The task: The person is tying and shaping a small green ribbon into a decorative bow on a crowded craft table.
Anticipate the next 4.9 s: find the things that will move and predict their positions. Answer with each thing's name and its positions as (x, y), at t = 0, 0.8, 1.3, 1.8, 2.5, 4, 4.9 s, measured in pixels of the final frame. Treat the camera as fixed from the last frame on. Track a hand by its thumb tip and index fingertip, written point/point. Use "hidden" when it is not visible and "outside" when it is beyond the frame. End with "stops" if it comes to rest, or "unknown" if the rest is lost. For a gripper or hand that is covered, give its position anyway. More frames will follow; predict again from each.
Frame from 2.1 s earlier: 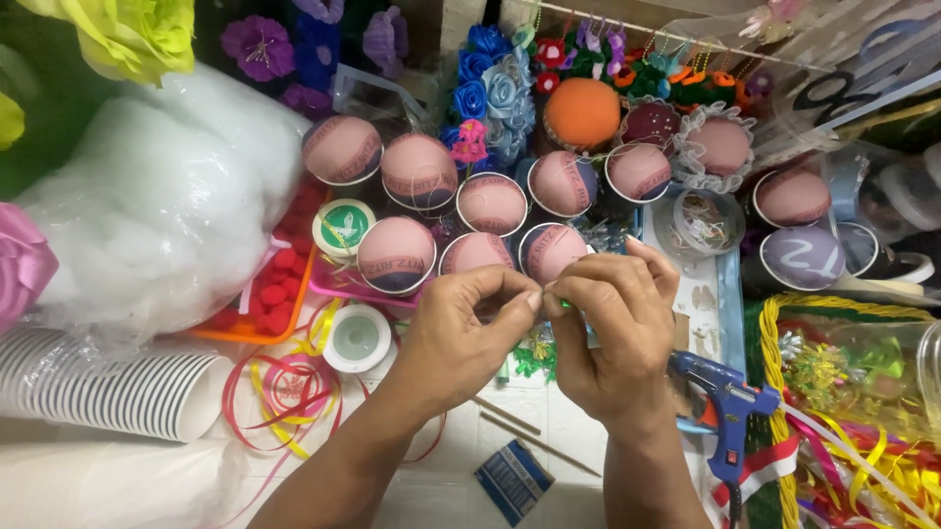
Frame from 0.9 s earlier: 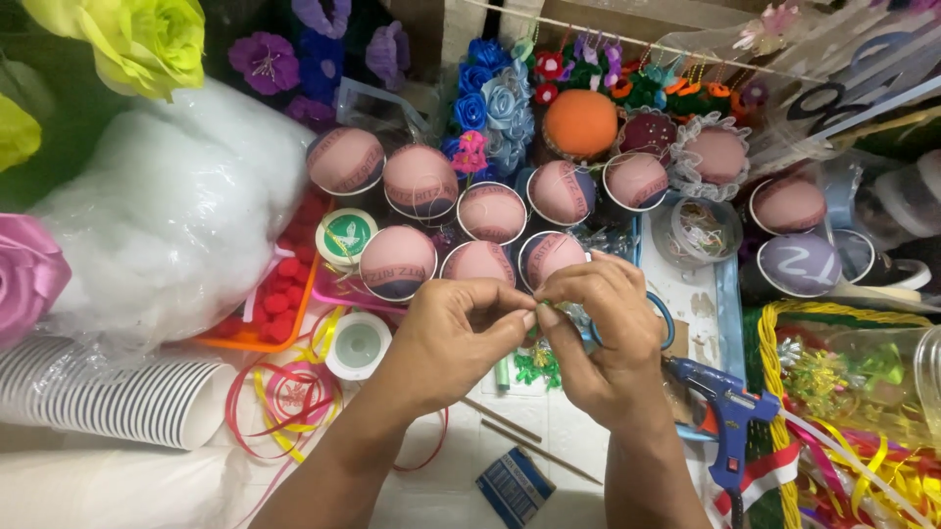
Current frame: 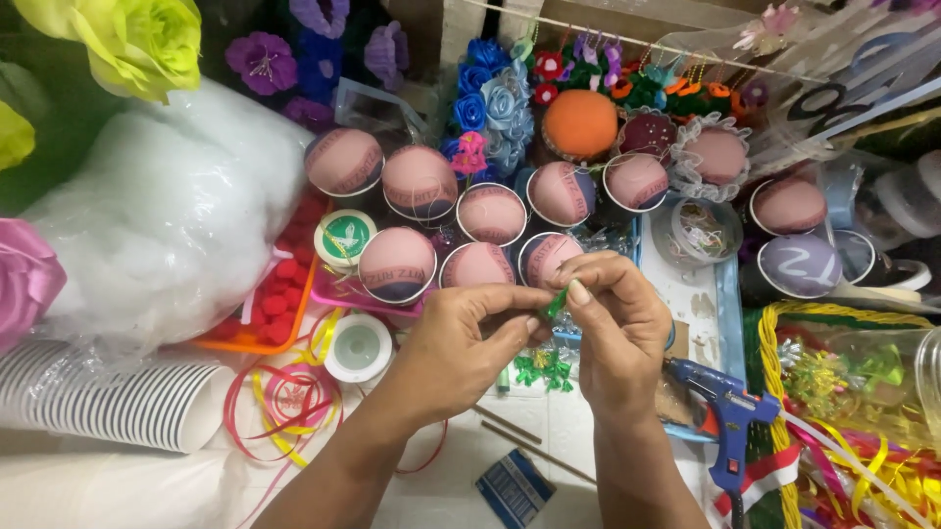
small green ribbon bow: (556, 304) (555, 296) (564, 297) (560, 304) (532, 300) (527, 294) (550, 310)
left hand: (532, 323)/(560, 302) (542, 318)/(562, 310) (544, 324)/(555, 304) (544, 322)/(557, 330) (535, 304)/(554, 307) (517, 311)/(527, 252) (538, 325)/(545, 322)
right hand: (577, 285)/(571, 288) (568, 297)/(550, 284) (572, 286)/(562, 294) (568, 293)/(559, 301) (538, 316)/(531, 308) (532, 302)/(515, 294) (558, 294)/(553, 301)

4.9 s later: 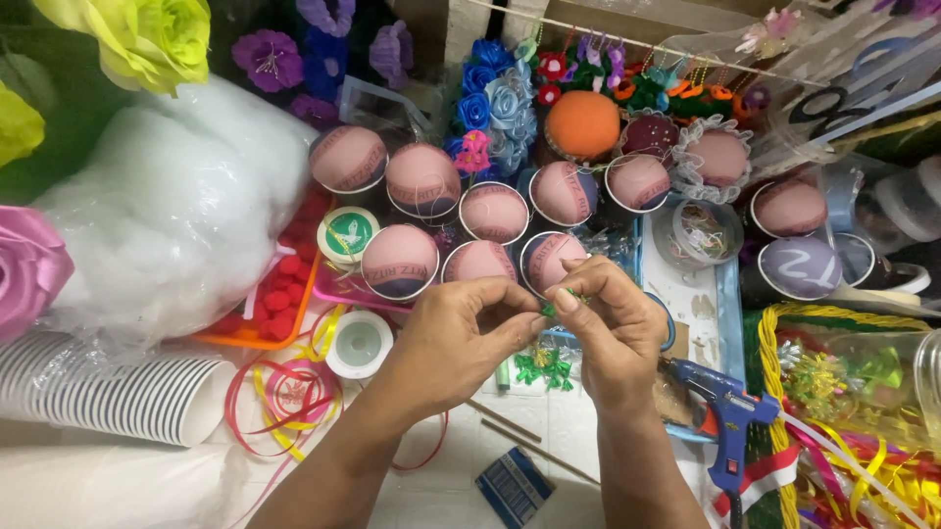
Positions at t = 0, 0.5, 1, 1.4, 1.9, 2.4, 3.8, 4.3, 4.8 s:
small green ribbon bow: (551, 307) (557, 308) (542, 306) (537, 293) (519, 275) (504, 280) (535, 301) (628, 280) (578, 271)
left hand: (540, 322)/(546, 320) (538, 325)/(546, 328) (537, 319)/(552, 325) (529, 302)/(550, 298) (511, 311)/(535, 278) (492, 296)/(514, 280) (508, 328)/(520, 273) (442, 290)/(460, 269) (396, 258)/(408, 234)
right hand: (560, 292)/(554, 299) (562, 292)/(556, 300) (553, 302)/(550, 307) (537, 307)/(535, 305) (544, 381)/(510, 284) (537, 336)/(510, 280) (578, 280)/(567, 285) (684, 261)/(669, 275) (680, 262)/(667, 273)

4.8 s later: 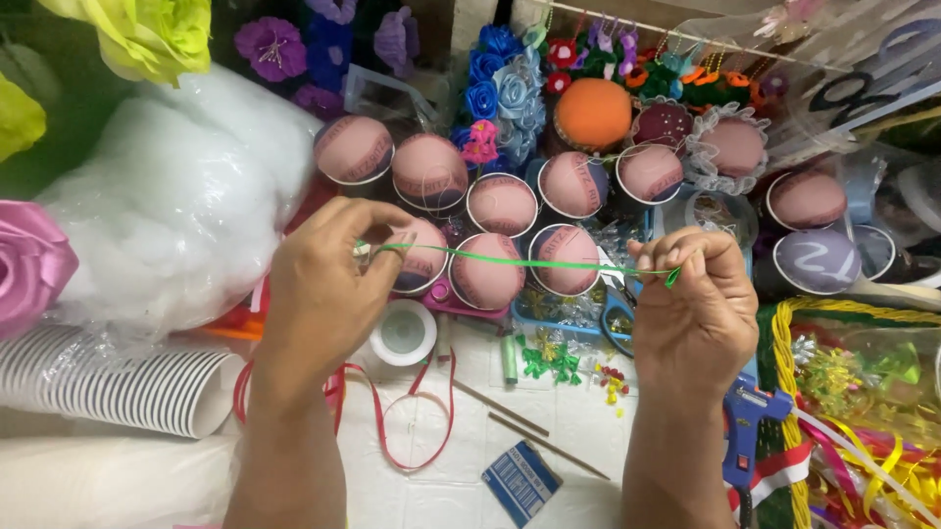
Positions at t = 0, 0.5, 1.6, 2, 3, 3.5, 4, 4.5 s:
small green ribbon bow: (588, 266) (570, 303) (542, 293) (540, 297) (543, 305) (546, 299) (548, 312) hidden
left hand: (403, 252)/(414, 228) (508, 323)/(499, 278) (533, 308)/(540, 309) (534, 309)/(539, 308) (542, 324)/(550, 324) (536, 313)/(542, 318) (535, 330)/(549, 320) (537, 334)/(546, 332)
right hand: (693, 257)/(680, 268) (584, 285)/(571, 293) (556, 289)/(539, 280) (560, 297)/(551, 289) (575, 303)/(556, 298) (550, 303)/(538, 298) (561, 292)/(551, 303) (573, 282)/(575, 302)

